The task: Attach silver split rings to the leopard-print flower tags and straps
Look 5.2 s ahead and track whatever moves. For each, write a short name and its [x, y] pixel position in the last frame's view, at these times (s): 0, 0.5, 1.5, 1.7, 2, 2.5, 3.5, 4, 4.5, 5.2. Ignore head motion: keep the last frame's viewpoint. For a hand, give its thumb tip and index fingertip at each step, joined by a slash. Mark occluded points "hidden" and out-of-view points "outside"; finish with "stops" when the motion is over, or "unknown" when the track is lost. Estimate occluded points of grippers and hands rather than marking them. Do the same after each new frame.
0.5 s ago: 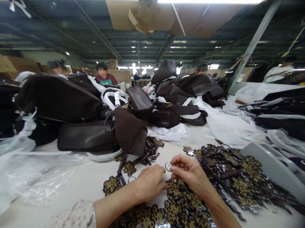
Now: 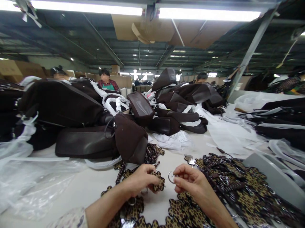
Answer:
silver split ring: [172, 177] [165, 185] [175, 169] [180, 171] [179, 172] [182, 171] [169, 185] [169, 180] hidden hidden
silver split ring: [144, 191] [144, 191] [144, 191] [144, 191] [144, 191] [144, 191] [144, 191] [144, 191] [144, 191] [153, 189]
leopard-print flower tag: [158, 182] [154, 174] [165, 179] [177, 172] [177, 188] [181, 190] [168, 197] [170, 200] hidden hidden
dark braided strap: hidden hidden hidden hidden hidden [151, 203] [160, 175] [160, 185] hidden hidden
left hand: [161, 184]/[159, 180] [156, 178]/[157, 177] [154, 182]/[158, 182] [145, 169]/[157, 167] [156, 166]/[160, 171] [149, 177]/[159, 166] [165, 177]/[167, 180] [160, 188]/[173, 175] [139, 175]/[146, 178] [142, 180]/[146, 186]
right hand: [170, 178]/[174, 178] [164, 184]/[168, 185] [176, 169]/[180, 171] [181, 170]/[183, 171] [179, 171]/[182, 173] [183, 172]/[186, 173] [168, 183]/[174, 186] [167, 176]/[172, 182] [188, 174]/[184, 177] [150, 183]/[150, 188]

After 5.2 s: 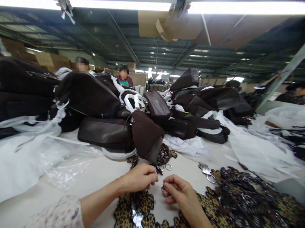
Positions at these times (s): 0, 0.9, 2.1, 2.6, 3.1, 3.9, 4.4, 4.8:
silver split ring: [164, 189] [168, 185] [162, 181] [164, 185] [165, 188] [170, 188] [169, 192] [169, 202]
leopard-print flower tag: hidden hidden hidden hidden hidden [147, 202] [143, 205] [151, 195]
left hand: [156, 178]/[159, 184] [169, 186]/[163, 187] [164, 184]/[162, 187] unknown
right hand: [163, 182]/[163, 187] [166, 194]/[166, 183] unknown

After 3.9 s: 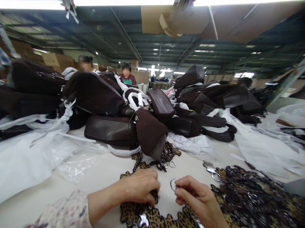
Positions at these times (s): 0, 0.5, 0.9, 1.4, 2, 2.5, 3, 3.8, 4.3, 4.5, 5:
silver split ring: [174, 184] [174, 189] [173, 198] [170, 193] [170, 187] [188, 175] [188, 176] [188, 179] [182, 188] [180, 186] [179, 186]
leopard-print flower tag: [152, 197] [148, 200] [156, 191] [156, 197] [158, 193] [182, 172] [186, 183] [183, 192] [176, 203] [173, 191] [171, 195]
dark braided strap: hidden hidden hidden hidden hidden hidden [161, 167] [159, 169] [177, 176] [177, 178] [175, 181]
left hand: [156, 206]/[157, 196] [156, 197]/[158, 194] [162, 189]/[163, 180] [164, 189]/[170, 173] [161, 188]/[172, 174] [153, 169]/[160, 171] [163, 173]/[165, 174] [162, 177]/[165, 175] [178, 178]/[182, 180] [177, 179]/[184, 183] [174, 180]/[182, 189]
right hand: [173, 188]/[175, 190] [172, 193]/[175, 193] [173, 204]/[175, 202] [169, 201]/[172, 199] [167, 190]/[169, 191] [188, 179]/[186, 179] [187, 180]/[187, 181] [188, 182]/[188, 185] [181, 190]/[184, 192] [179, 187]/[182, 190] [176, 188]/[182, 190]

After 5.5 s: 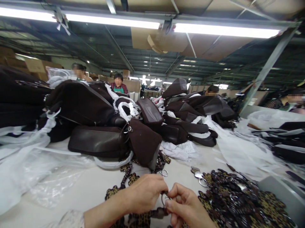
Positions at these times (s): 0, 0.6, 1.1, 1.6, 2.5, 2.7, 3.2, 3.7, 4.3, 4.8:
silver split ring: [164, 172] [164, 172] [164, 172] [164, 172] [164, 172] [164, 172] [164, 186] [163, 183] [164, 188] [165, 194]
leopard-print flower tag: [159, 213] [164, 219] [163, 219] [160, 215] hidden hidden hidden hidden hidden hidden
left hand: [159, 194]/[166, 202] [161, 192]/[168, 196] [161, 193]/[167, 197] [168, 212]/[165, 199] [155, 178]/[161, 185] [147, 181]/[155, 184] [157, 187]/[162, 185] [161, 185]/[159, 186] [163, 187]/[160, 189] [166, 196]/[163, 199]
right hand: [162, 200]/[170, 201] [161, 201]/[169, 205] [161, 201]/[169, 203] [161, 196]/[169, 201] [189, 179]/[184, 173] [167, 183]/[161, 179] [165, 177]/[165, 189] [169, 184]/[166, 177] [166, 193]/[165, 182] [163, 202]/[160, 188]

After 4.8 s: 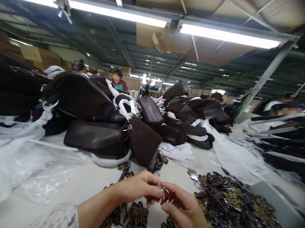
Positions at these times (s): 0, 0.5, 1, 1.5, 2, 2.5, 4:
silver split ring: [165, 195] [167, 191] [165, 190] [166, 185] [166, 193] [181, 188] [159, 206]
left hand: [166, 197]/[162, 199] [167, 192]/[161, 196] [166, 191]/[162, 193] [167, 187]/[161, 189] [159, 179]/[156, 186] [139, 184]/[145, 190] [158, 179]/[153, 175]
right hand: [162, 203]/[159, 188] [160, 194]/[160, 180] [163, 196]/[161, 189] [165, 191]/[164, 187] [166, 197]/[167, 198] [182, 193]/[183, 192] [160, 213]/[162, 209]

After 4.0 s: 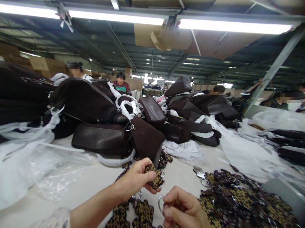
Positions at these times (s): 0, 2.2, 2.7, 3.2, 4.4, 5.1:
silver split ring: [163, 203] hidden hidden [169, 194] [167, 193] [164, 200]
leopard-print flower tag: [154, 177] hidden hidden [166, 212] [160, 210] [157, 213]
dark braided strap: hidden [127, 198] [122, 193] [163, 184] [155, 187] [153, 195]
left hand: [160, 176]/[155, 173] [121, 197]/[123, 201] [125, 177]/[124, 176] [161, 190]/[168, 186] [168, 201]/[167, 192] [165, 213]/[162, 192]

